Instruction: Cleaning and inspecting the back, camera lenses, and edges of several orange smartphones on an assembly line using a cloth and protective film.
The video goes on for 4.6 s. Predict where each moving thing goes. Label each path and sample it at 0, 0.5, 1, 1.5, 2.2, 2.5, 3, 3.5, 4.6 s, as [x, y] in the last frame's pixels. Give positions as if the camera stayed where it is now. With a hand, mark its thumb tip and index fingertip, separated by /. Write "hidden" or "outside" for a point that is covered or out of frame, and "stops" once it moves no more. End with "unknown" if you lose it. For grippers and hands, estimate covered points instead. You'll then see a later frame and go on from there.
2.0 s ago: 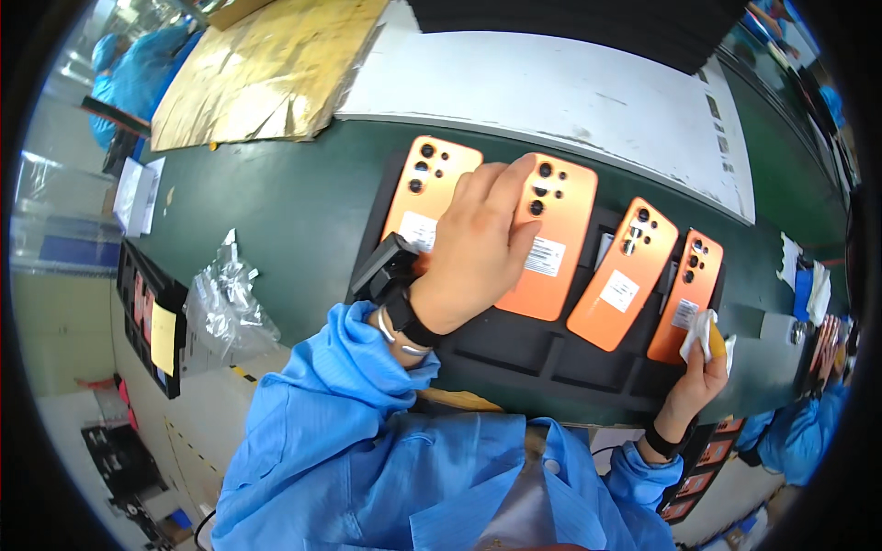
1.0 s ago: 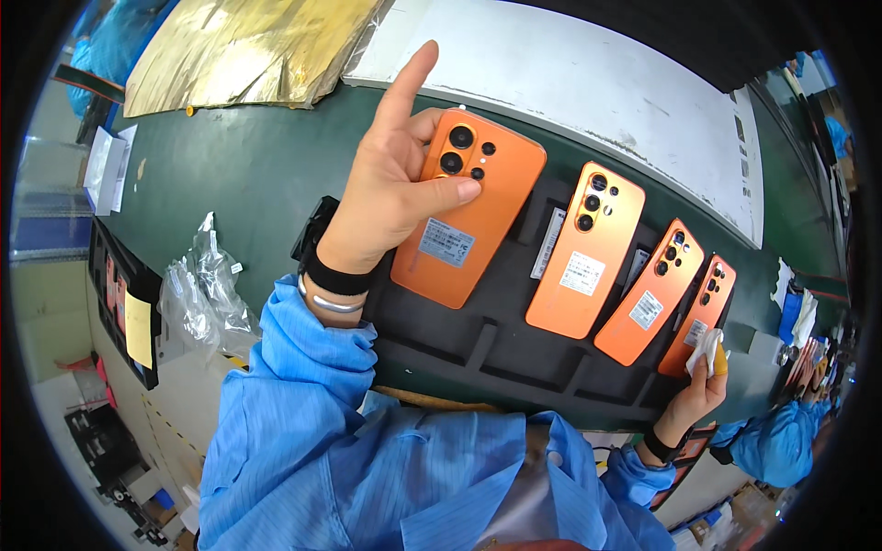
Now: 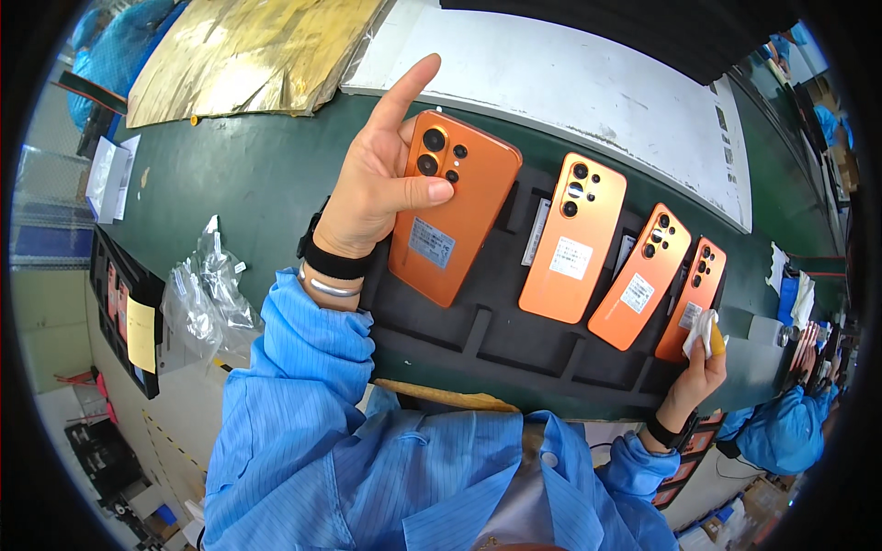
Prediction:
orange smartphone: [452, 207] [433, 197] [416, 185] [449, 203] stops
small crumpled white cloth: [701, 332] [702, 339] [728, 350] [730, 354] stops
white cleaning cloth: hidden hidden [701, 348] [722, 342] [653, 353] [653, 337] [653, 347] [653, 333] [680, 268]
left hand: [461, 191]/[430, 63] [432, 151]/[419, 76] [417, 131]/[407, 82] [500, 217]/[518, 186] [658, 371]/[660, 358] [653, 350]/[664, 328] [671, 364]/[675, 353] [664, 348]/[675, 325] [610, 416]/[654, 367]
right hand: [700, 342]/[709, 322] [692, 332]/[701, 316] [729, 360]/[739, 356] [718, 342]/[720, 338] [712, 357]/[697, 330] [697, 346]/[684, 324] [685, 370]/[680, 348] [665, 345]/[674, 331] [698, 291]/[694, 275]

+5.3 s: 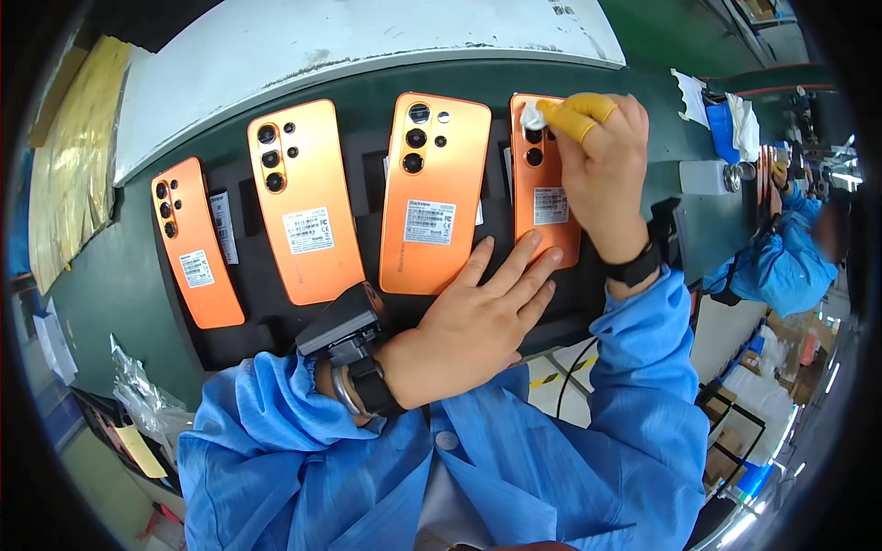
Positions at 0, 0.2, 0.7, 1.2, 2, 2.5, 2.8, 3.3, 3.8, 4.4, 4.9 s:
white cleaning cloth: [533, 117] [530, 177] [534, 97] [522, 95] [562, 139] [550, 95] [548, 157] [424, 150] [446, 185] [417, 115] [458, 149]
right hand: [561, 138]/[547, 118] [558, 187]/[545, 169] [562, 124]/[546, 105] [552, 123]/[541, 106] [576, 149]/[567, 134] [579, 124]/[560, 98] [579, 181]/[558, 161] [451, 173]/[430, 154] [472, 203]/[442, 179] [462, 135]/[427, 118] [481, 156]/[458, 141]

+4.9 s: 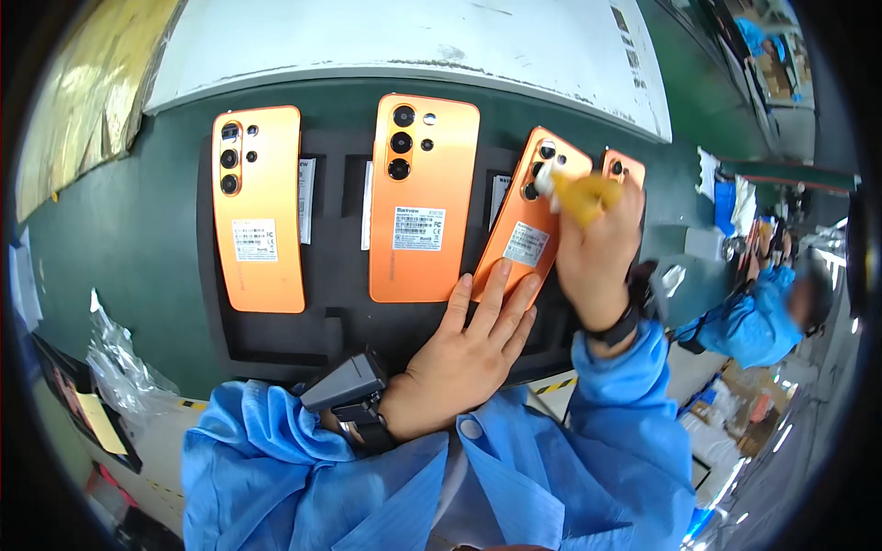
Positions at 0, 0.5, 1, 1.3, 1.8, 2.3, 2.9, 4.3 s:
white cleaning cloth: [547, 180] [503, 174] [553, 128] [560, 128] [556, 158] [551, 176] [437, 155] [416, 123]
right hand: [563, 191]/[551, 174] [544, 200]/[528, 180] [572, 158]/[568, 141] [575, 158]/[575, 146] [564, 180]/[561, 163] [565, 200]/[558, 183] [477, 174]/[459, 158] [438, 143]/[418, 126]

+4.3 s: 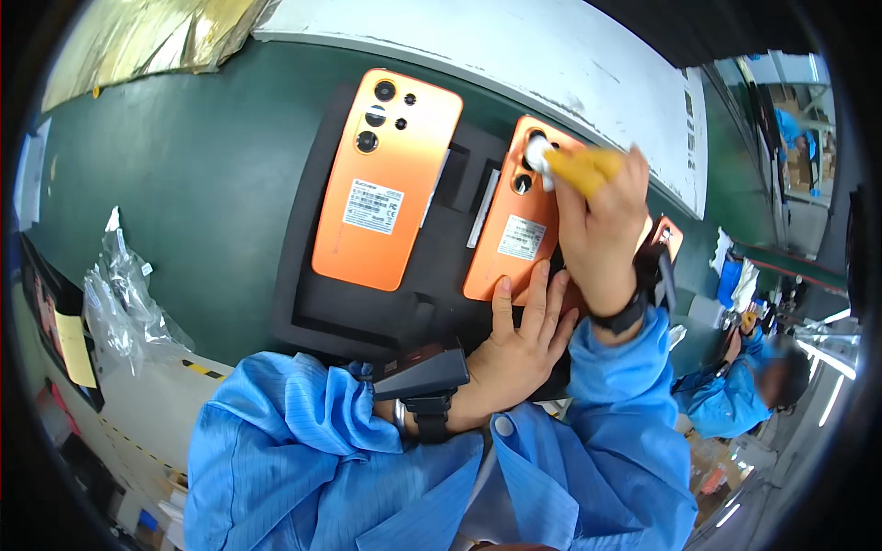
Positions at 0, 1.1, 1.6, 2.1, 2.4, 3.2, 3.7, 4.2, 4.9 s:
orange smartphone: [383, 179] [383, 179] [383, 179] [383, 179] [383, 179] [383, 179] [383, 179] [383, 179] [403, 186]
white cleaning cloth: [539, 154] [537, 116] [570, 129] [554, 117] [562, 122] [381, 144] [406, 151] [401, 131] [457, 103]
left hand: [549, 347]/[566, 306] [548, 346]/[560, 307] [546, 345]/[568, 304] [544, 343]/[559, 304] [543, 348]/[566, 300] [436, 270]/[423, 242] [435, 284]/[417, 272] stops
right hand: [550, 177]/[544, 159] [552, 147]/[550, 133] [584, 145]/[591, 133] [564, 150]/[574, 157] [572, 146]/[579, 150] [401, 158]/[386, 148] [421, 163]/[406, 149] [415, 144]/[409, 131] [467, 131]/[464, 118]

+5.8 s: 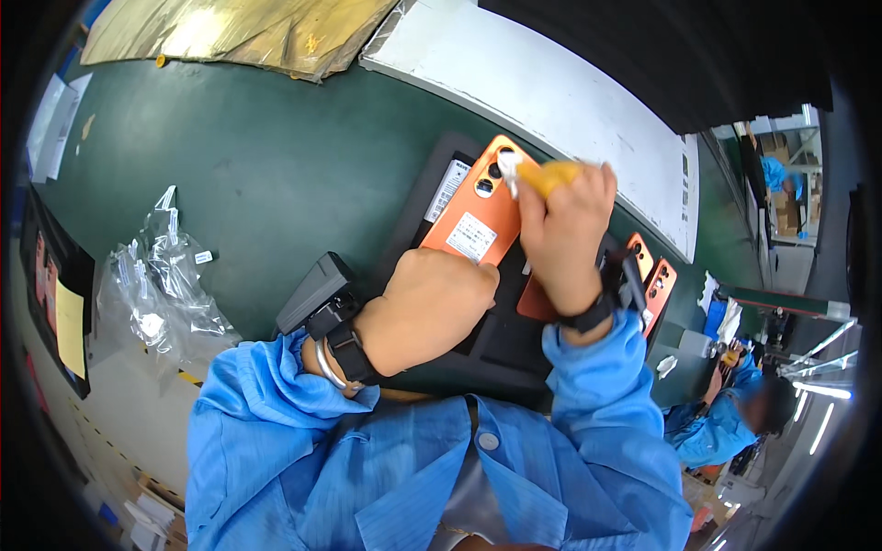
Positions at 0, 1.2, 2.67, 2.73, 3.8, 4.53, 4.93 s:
white cleaning cloth: [509, 165] [554, 302] [484, 179] [487, 191] [483, 139] [499, 149] [519, 171]
left hand: [486, 302]/[469, 287] [549, 297]/[548, 279] [451, 240]/[423, 134] [456, 244]/[432, 136] unknown
right hand: [521, 188]/[530, 176] [571, 305]/[565, 287] [472, 230]/[476, 186] [476, 245]/[478, 195] [479, 198]/[495, 139] [499, 182]/[500, 151] [524, 190]/[527, 175]

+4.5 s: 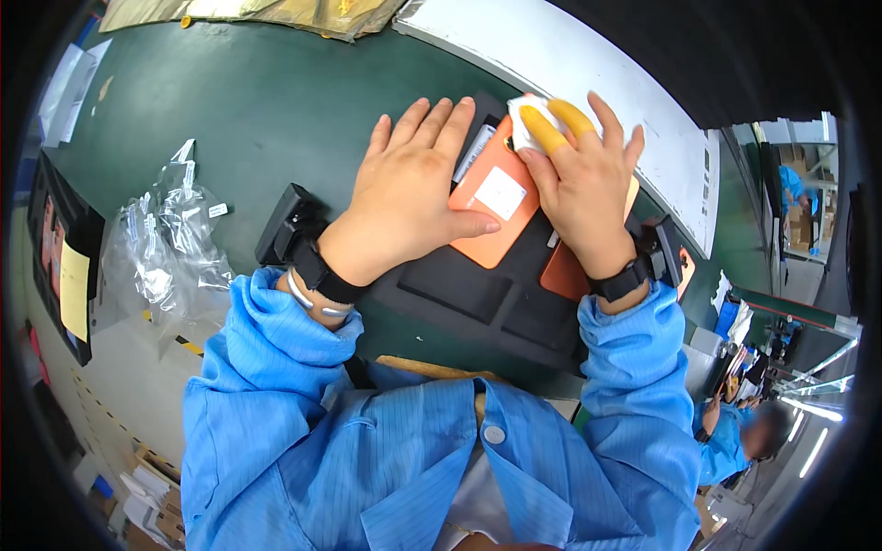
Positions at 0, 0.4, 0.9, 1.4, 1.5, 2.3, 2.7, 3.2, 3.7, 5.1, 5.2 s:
white cleaning cloth: [532, 120] [551, 144] [507, 134] [548, 144] [543, 139] [554, 118] [615, 208] [593, 152] [594, 165] [595, 201] [592, 192]
right hand: [530, 153]/[533, 122] [555, 163]/[558, 148] [522, 152]/[523, 136] [556, 166]/[550, 150] [556, 160]/[554, 146] [573, 140]/[565, 121] [622, 223]/[623, 204] [555, 191]/[593, 149] [540, 221]/[580, 170] [599, 218]/[600, 196] [597, 213]/[597, 191]

